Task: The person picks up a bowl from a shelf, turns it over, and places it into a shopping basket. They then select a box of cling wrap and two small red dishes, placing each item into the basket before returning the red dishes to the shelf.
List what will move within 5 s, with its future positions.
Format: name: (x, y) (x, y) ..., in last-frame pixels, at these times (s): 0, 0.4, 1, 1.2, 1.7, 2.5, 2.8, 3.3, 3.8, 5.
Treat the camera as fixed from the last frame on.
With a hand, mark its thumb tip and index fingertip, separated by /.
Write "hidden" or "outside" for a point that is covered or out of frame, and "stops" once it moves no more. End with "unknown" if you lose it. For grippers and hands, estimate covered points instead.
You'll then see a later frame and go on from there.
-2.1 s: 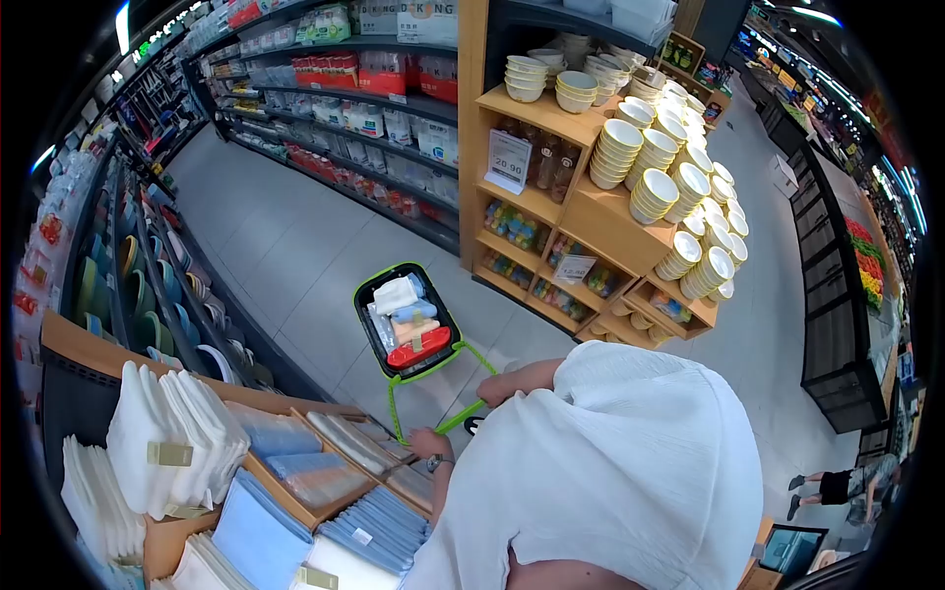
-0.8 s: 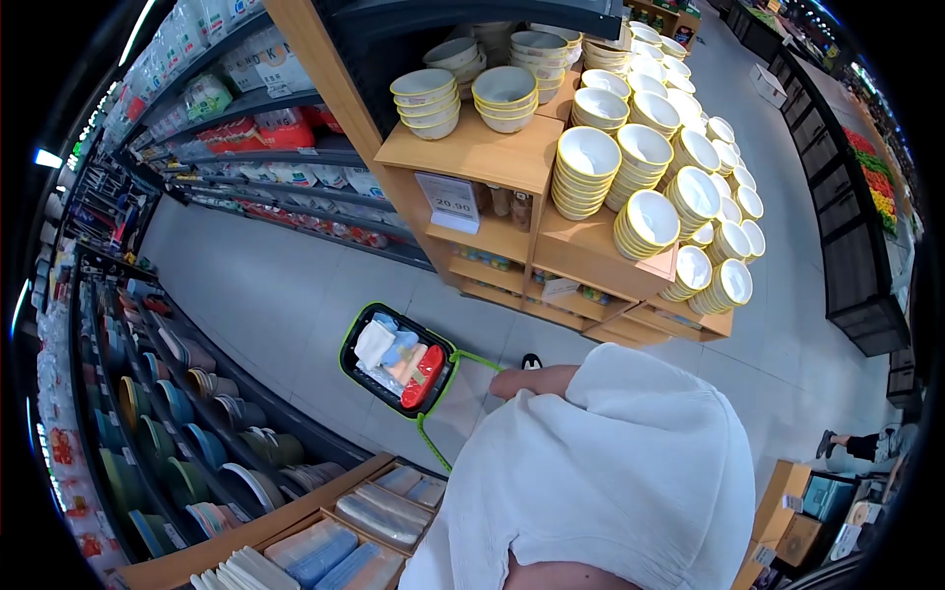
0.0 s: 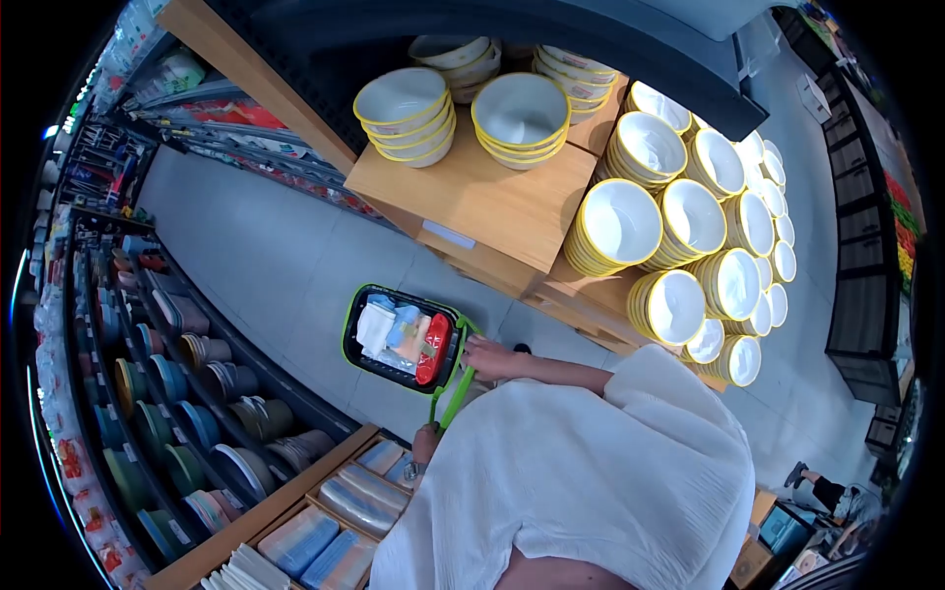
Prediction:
black shopping basket with green handle: (403, 339) (391, 347) (388, 344) (387, 346) (413, 346) (428, 347) stops
white bowl with yellow rim: (692, 217) (692, 217) (692, 217) (692, 217) (692, 217) (692, 217) (689, 218) (711, 222) (605, 309) (559, 316)
left hand: (445, 431)/(438, 431) (426, 411)/(425, 407) (423, 336)/(419, 336) (418, 332)/(417, 331) (435, 354)/(426, 368) (549, 297)/(544, 294) (707, 269)/(712, 217) (721, 284)/(724, 207) (634, 361)/(582, 285) (600, 367)/(539, 321)
right hand: (477, 370)/(470, 362) (450, 355)/(442, 330) (448, 313)/(451, 305) (479, 301)/(482, 295) (557, 286)/(556, 281) (750, 251)/(749, 251) (722, 232)/(732, 239) (751, 247)/(755, 249) (697, 326)/(678, 278) (624, 276)/(562, 302)

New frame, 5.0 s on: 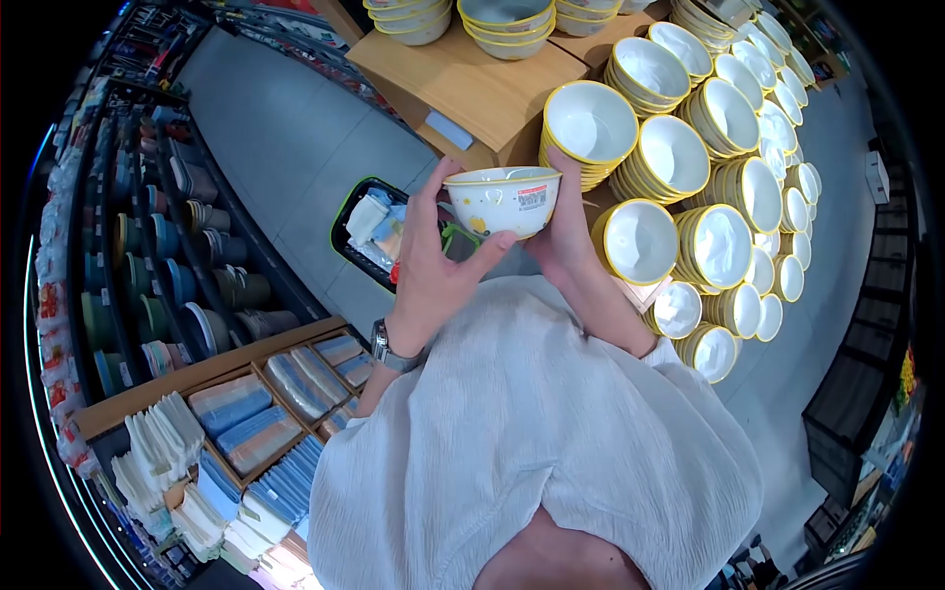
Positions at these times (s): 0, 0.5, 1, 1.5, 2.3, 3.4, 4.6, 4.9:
black shopping basket with green handle: (384, 236) (384, 236) (384, 236) (384, 236) (384, 236) (365, 230) (289, 193) (286, 176)
white bowl with yellow rim: (502, 201) (486, 200) (516, 227) (661, 165) (663, 144) (709, 163) hidden hidden
left hand: (508, 238)/(447, 164) (492, 226)/(432, 156) (541, 286)/(498, 178) (681, 233)/(696, 123) (673, 185)/(677, 117) (431, 357)/(431, 352) (329, 290)/(328, 287) (311, 273)/(312, 272)
right hand: (560, 148)/(495, 171) (551, 147)/(478, 192) (568, 235)/(576, 184) (742, 203)/(739, 187) (711, 171)/(731, 166) (481, 305)/(482, 299) (357, 261)/(361, 254) (340, 235)/(344, 232)

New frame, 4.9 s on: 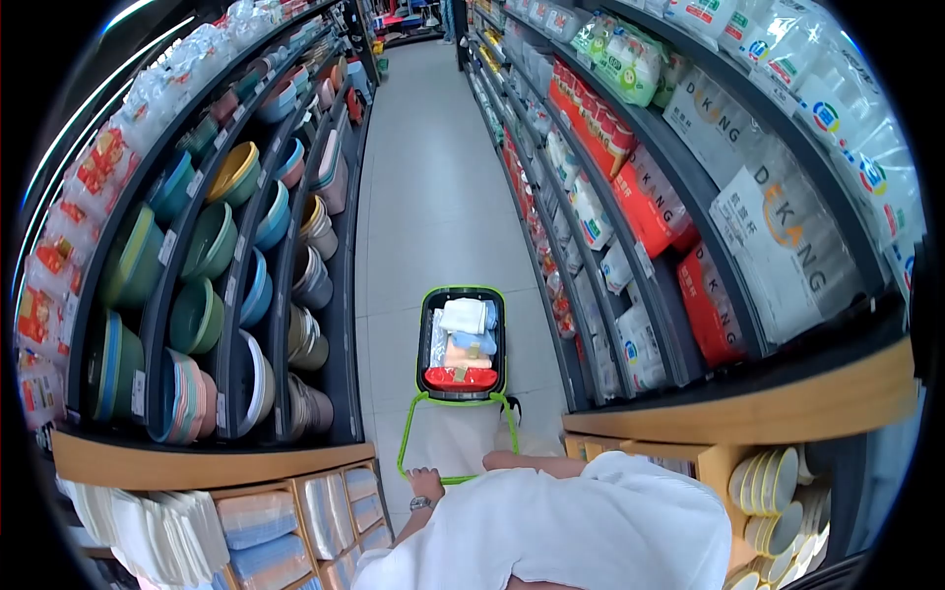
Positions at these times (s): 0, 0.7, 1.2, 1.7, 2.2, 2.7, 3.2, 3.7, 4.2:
black shopping basket with green handle: (462, 344) (469, 254) (450, 201) (446, 172) (465, 152) (468, 121) (456, 110) (442, 96) (441, 86)
left hand: (434, 481)/(434, 478) (455, 376)/(451, 371) (425, 281)/(421, 278) (418, 244)/(417, 240) (472, 214)/(469, 217) (472, 163)/(467, 168) (466, 149)/(464, 153) (428, 133)/(427, 136) (429, 121)/(428, 123)
right hand: (489, 473)/(491, 468) (499, 373)/(506, 364) (476, 290)/(479, 288) (469, 236)/(474, 237) (518, 194)/(522, 196) (509, 153)/(511, 153) (505, 144)/(505, 144) (459, 125)/(463, 126) (456, 103)/(458, 104)

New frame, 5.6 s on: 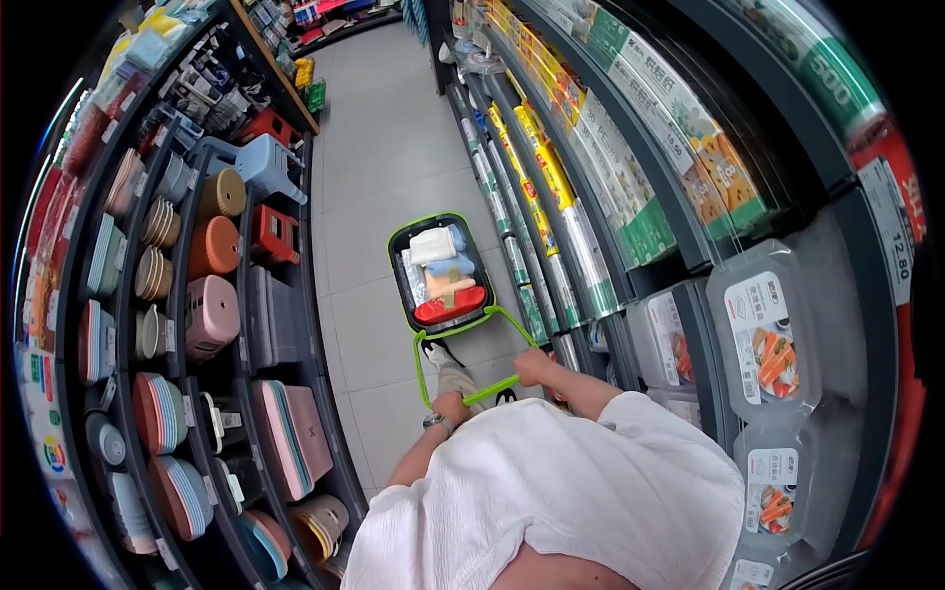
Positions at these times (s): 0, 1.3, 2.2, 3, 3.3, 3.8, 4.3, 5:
black shopping basket with green handle: (442, 274) (408, 192) (424, 151) (381, 170) (372, 167) (378, 156) (381, 163) (404, 158)
left hand: (464, 403)/(460, 402) (396, 309)/(393, 311) (419, 222)/(412, 224) (343, 207)/(344, 207) (334, 200)/(335, 198) (343, 186)/(346, 177) (343, 171)/(343, 164) (370, 151)/(365, 153)
right hand: (525, 377)/(527, 373) (453, 284)/(456, 281) (470, 206)/(474, 204) (425, 200)/(431, 200) (399, 192)/(405, 186) (390, 187)/(404, 175) (428, 206)/(438, 207) (470, 306)/(473, 313)

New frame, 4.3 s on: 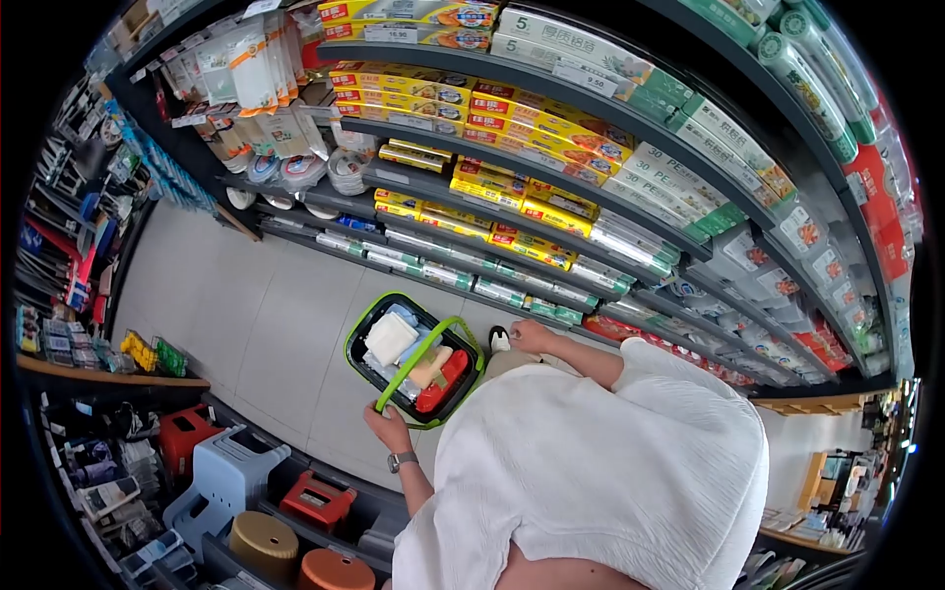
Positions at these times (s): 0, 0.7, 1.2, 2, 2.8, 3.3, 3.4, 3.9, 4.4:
black shopping basket with green handle: (413, 360) (417, 332) (409, 302) (377, 319) (386, 323) (399, 322) stops
left hand: (389, 407)/(376, 402) (376, 363)/(372, 369) (382, 365)/(365, 353) (343, 360)/(332, 361) (364, 354)/(366, 361) (385, 374)/(389, 377) (385, 354)/(387, 360) (431, 209)/(433, 198) (504, 117)/(508, 91)
right hand: (510, 343)/(511, 334) (573, 360)/(575, 361) (561, 315)/(564, 322) (585, 383)/(587, 382) (558, 399)/(561, 399) (510, 335)/(513, 335) (507, 326)/(509, 326) (560, 226)/(564, 220) (607, 163)/(626, 149)

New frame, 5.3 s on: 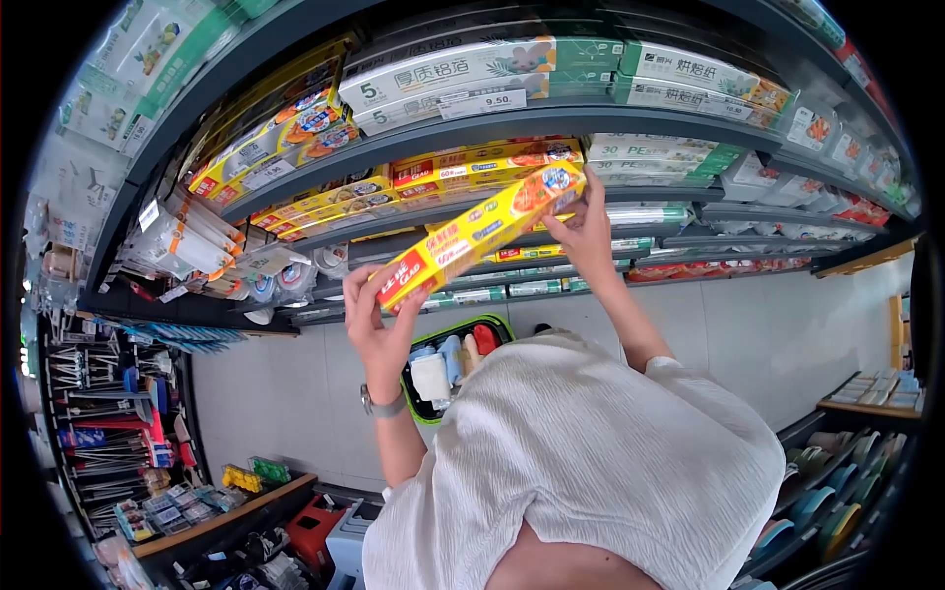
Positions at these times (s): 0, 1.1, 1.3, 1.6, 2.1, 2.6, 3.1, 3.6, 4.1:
long yellow cling wrap box: (477, 233) (426, 326) (421, 329) (418, 329) (426, 375) (486, 400) (463, 409) (447, 405) (449, 406)
left hand: (425, 293)/(399, 264) (351, 385)/(350, 378) (348, 387)/(348, 381) (349, 390)/(345, 382) (388, 428)/(375, 423) (453, 430)/(457, 428) (464, 404)/(474, 403) (455, 403)/(456, 408) (437, 424)/(435, 426)
right hand: (549, 211)/(579, 170) (467, 269)/(470, 262) (461, 270)/(464, 266) (457, 270)/(460, 265) (437, 325)/(436, 320) (483, 375)/(491, 370) (460, 411)/(468, 403) (455, 405)/(459, 401) (491, 390)/(497, 391)

